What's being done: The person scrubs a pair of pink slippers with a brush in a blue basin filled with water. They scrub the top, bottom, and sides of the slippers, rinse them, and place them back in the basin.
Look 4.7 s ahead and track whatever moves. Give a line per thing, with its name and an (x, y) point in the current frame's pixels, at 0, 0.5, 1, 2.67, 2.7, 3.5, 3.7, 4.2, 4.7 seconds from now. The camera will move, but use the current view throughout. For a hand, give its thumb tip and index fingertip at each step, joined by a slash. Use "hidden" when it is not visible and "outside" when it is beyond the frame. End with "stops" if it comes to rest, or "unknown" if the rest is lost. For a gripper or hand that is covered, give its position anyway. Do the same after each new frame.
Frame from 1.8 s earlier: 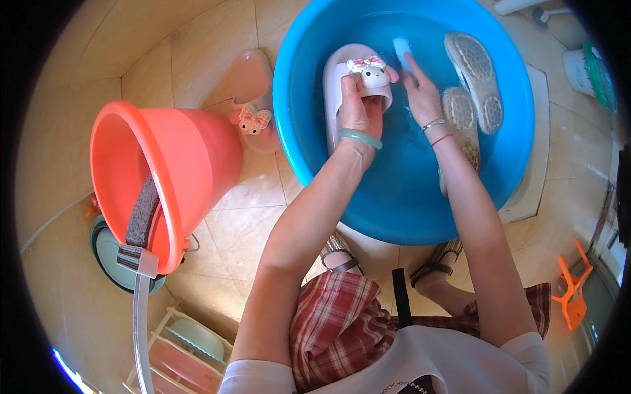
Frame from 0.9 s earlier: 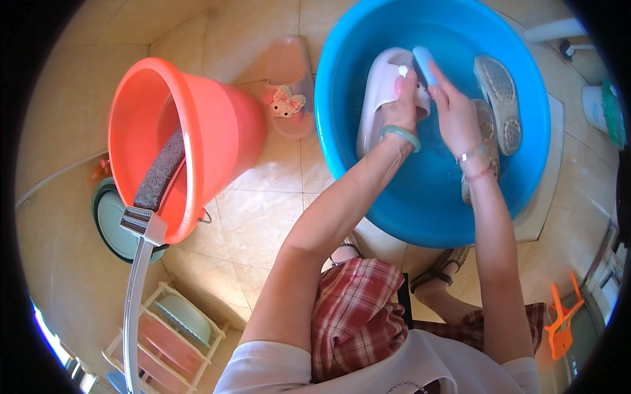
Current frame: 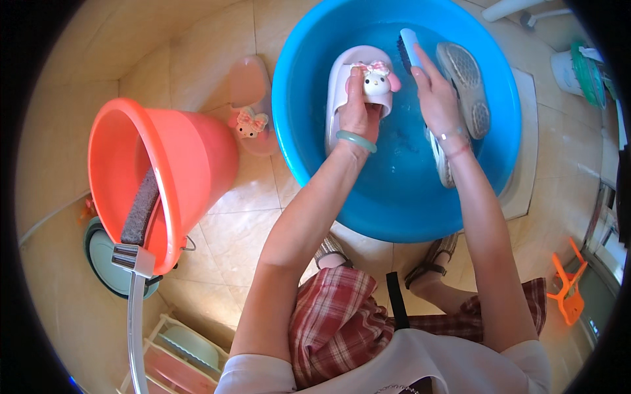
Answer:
pale pink slipper with bunny charm: (355, 97) (355, 100) (357, 97) (361, 102) (362, 102) (361, 106) (365, 107) (357, 105) (359, 103)
light blue scrub brush: (414, 57) (397, 56) (406, 45) (403, 73) (407, 68) (426, 80) (411, 60) (400, 70) (419, 74)
left hand: (352, 68)/(366, 65) (353, 69)/(372, 70) (345, 73)/(375, 70) (372, 74)/(384, 72) (376, 74)/(388, 73) (342, 76)/(373, 71) (343, 78)/(383, 70) (339, 77)/(374, 65) (339, 75)/(377, 63)
right hand: (412, 71)/(411, 50) (400, 71)/(396, 47) (410, 62)/(407, 41) (409, 91)/(403, 67) (411, 84)/(406, 62) (411, 83)/(416, 80) (406, 79)/(415, 63) (394, 87)/(410, 79) (406, 86)/(417, 88)

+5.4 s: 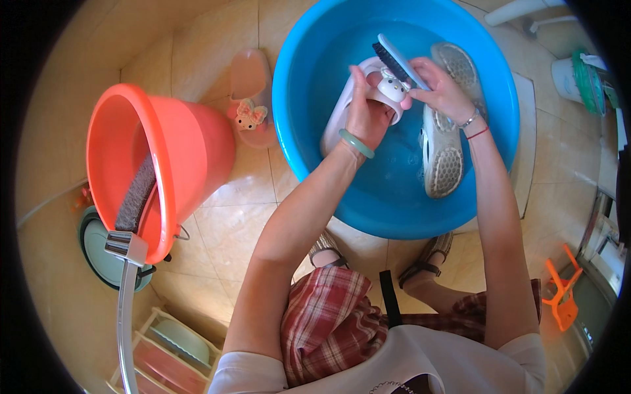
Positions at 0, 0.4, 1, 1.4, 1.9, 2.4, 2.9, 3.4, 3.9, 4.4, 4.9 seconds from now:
pale pink slipper with bunny charm: (363, 103) (356, 92) (351, 102) (354, 101) (355, 106) (356, 110) (354, 110) (368, 92) (354, 89) (352, 108) (356, 102)
light blue scrub brush: (402, 65) (403, 62) (376, 59) (380, 76) (383, 76) (384, 63) (395, 61) (433, 55) (411, 124) (394, 108) (398, 105)
left hand: (359, 69)/(393, 70) (365, 74)/(369, 66) (365, 72)/(375, 67) (363, 75)/(373, 70) (388, 89)/(395, 95) (405, 98)/(409, 99) (408, 101)/(405, 94) (327, 71)/(363, 58) (314, 71)/(347, 51) (336, 121)/(317, 101) (345, 95)/(344, 106)
right hand: (408, 91)/(403, 66) (398, 70)/(412, 59) (388, 67)/(383, 54) (392, 89)/(384, 70) (398, 89)/(386, 70) (406, 86)/(387, 60) (413, 85)/(397, 61) (434, 78)/(440, 55) (416, 139)/(413, 116) (386, 104)/(389, 98) (404, 133)/(404, 105)

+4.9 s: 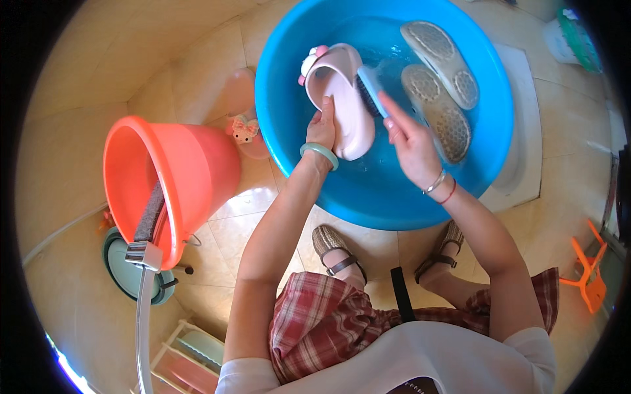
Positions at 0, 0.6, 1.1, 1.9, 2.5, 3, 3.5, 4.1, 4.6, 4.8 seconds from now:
pale pink slipper with bunny charm: (342, 100) (343, 91) (354, 96) (356, 98) (352, 101) (345, 97) (344, 97) (350, 98) (351, 97) (362, 100)
light blue scrub brush: (376, 95) (390, 96) (365, 106) (358, 80) (356, 105) (358, 106) (354, 110) (362, 119) (361, 121) (365, 80)
left hand: (329, 95)/(335, 107) (341, 89)/(333, 92) (342, 89)/(350, 97) (337, 92)/(354, 105) (325, 98)/(345, 102) (318, 92)/(337, 98) (318, 93)/(337, 99) (324, 95)/(346, 97) (324, 95)/(347, 98) (334, 93)/(349, 102)
right hand: (386, 121)/(382, 94) (398, 128)/(394, 101) (383, 132)/(372, 110) (350, 89)/(352, 78) (370, 123)/(357, 99) (378, 130)/(366, 106) (377, 133)/(365, 109) (387, 142)/(374, 117) (388, 147)/(373, 124) (375, 87)/(364, 68)

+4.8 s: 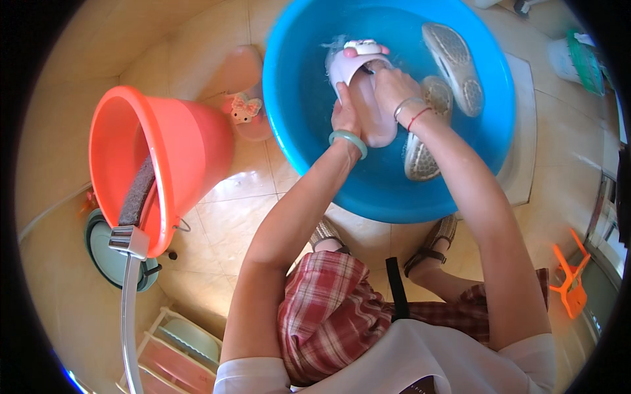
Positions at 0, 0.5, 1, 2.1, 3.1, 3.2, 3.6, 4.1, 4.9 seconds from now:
pale pink slipper with bunny charm: (365, 91) (365, 91) (365, 93) (356, 88) (354, 61) (359, 69) (361, 69) (357, 76) (375, 82)
light blue scrub brush: (371, 71) (370, 70) (369, 72) (362, 69) (342, 62) (365, 30) (353, 70) (397, 81) (439, 43)
left hand: (338, 81)/(349, 92) (338, 82)/(353, 91) (335, 85)/(355, 90) (325, 76)/(348, 85) (353, 93)/(340, 71) (359, 99)/(344, 78) (356, 96)/(341, 80) (340, 70)/(347, 79) (357, 76)/(349, 76)
right hand: (380, 79)/(371, 59) (380, 79)/(371, 65) (377, 80)/(370, 61) (373, 81)/(366, 62) (373, 85)/(351, 65) (383, 48)/(366, 28) (376, 87)/(358, 69) (392, 89)/(400, 71) (440, 33)/(435, 29)

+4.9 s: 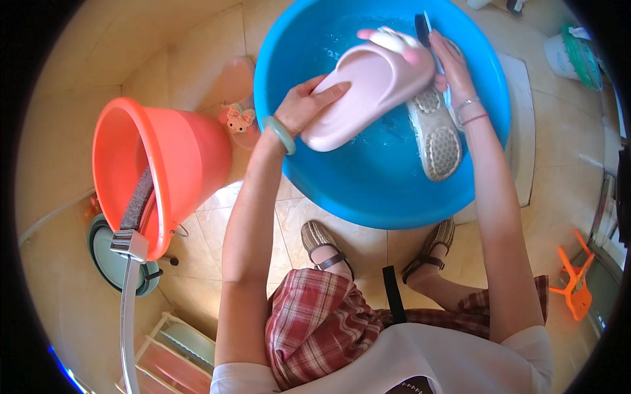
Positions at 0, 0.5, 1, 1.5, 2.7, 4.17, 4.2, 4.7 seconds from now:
pale pink slipper with bunny charm: (368, 89) (369, 119) (362, 125) (365, 129) (368, 134) (363, 127) (367, 126) (372, 126)
light blue scrub brush: (432, 47) (418, 194) (389, 96) (366, 98) (361, 63) (348, 86) (349, 79) (348, 76)
left hand: (349, 83)/(343, 84) (346, 73)/(313, 72) (363, 79)/(332, 74) (345, 72)/(343, 95) (338, 77)/(345, 93) (358, 89)/(345, 81) (359, 89)/(347, 80) (366, 90)/(352, 78)
right hand: (432, 38)/(428, 34) (399, 167)/(411, 136) (388, 108)/(387, 84) (386, 124)/(371, 98) (368, 68)/(364, 54) (369, 108)/(353, 76) (367, 106)/(350, 75) (362, 95)/(346, 71)

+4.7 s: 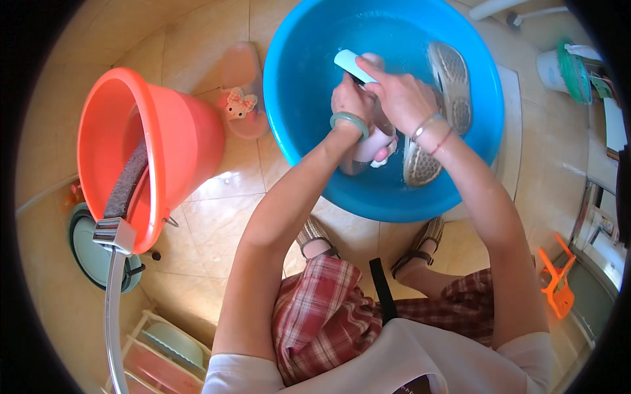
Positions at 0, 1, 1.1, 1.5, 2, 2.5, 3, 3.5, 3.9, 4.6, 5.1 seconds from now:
pale pink slipper with bunny charm: (373, 122) (370, 139) (367, 142) (374, 138) (377, 148) (374, 142) (375, 139) (375, 147) (376, 147) (381, 144) (379, 132)
light blue scrub brush: (360, 71) (411, 109) (390, 110) (436, 129) (392, 117) (396, 112) (413, 122) (419, 121) (419, 119) (398, 127) (412, 88)
left hand: (371, 87)/(357, 74) (394, 131)/(389, 105) (389, 131)/(384, 106) (394, 134)/(382, 112) (392, 140)/(387, 115) (382, 130)/(378, 106) (387, 131)/(383, 109) (391, 146)/(380, 122) (397, 145)/(387, 121) (390, 138)/(386, 111) (374, 113)/(364, 95)
right hand: (371, 90)/(357, 66) (418, 131)/(405, 92) (405, 134)/(383, 104) (441, 142)/(432, 115) (405, 137)/(385, 109) (403, 132)/(381, 108) (418, 139)/(405, 117) (425, 138)/(414, 111) (426, 139)/(412, 110) (406, 146)/(384, 122) (412, 101)/(404, 76)

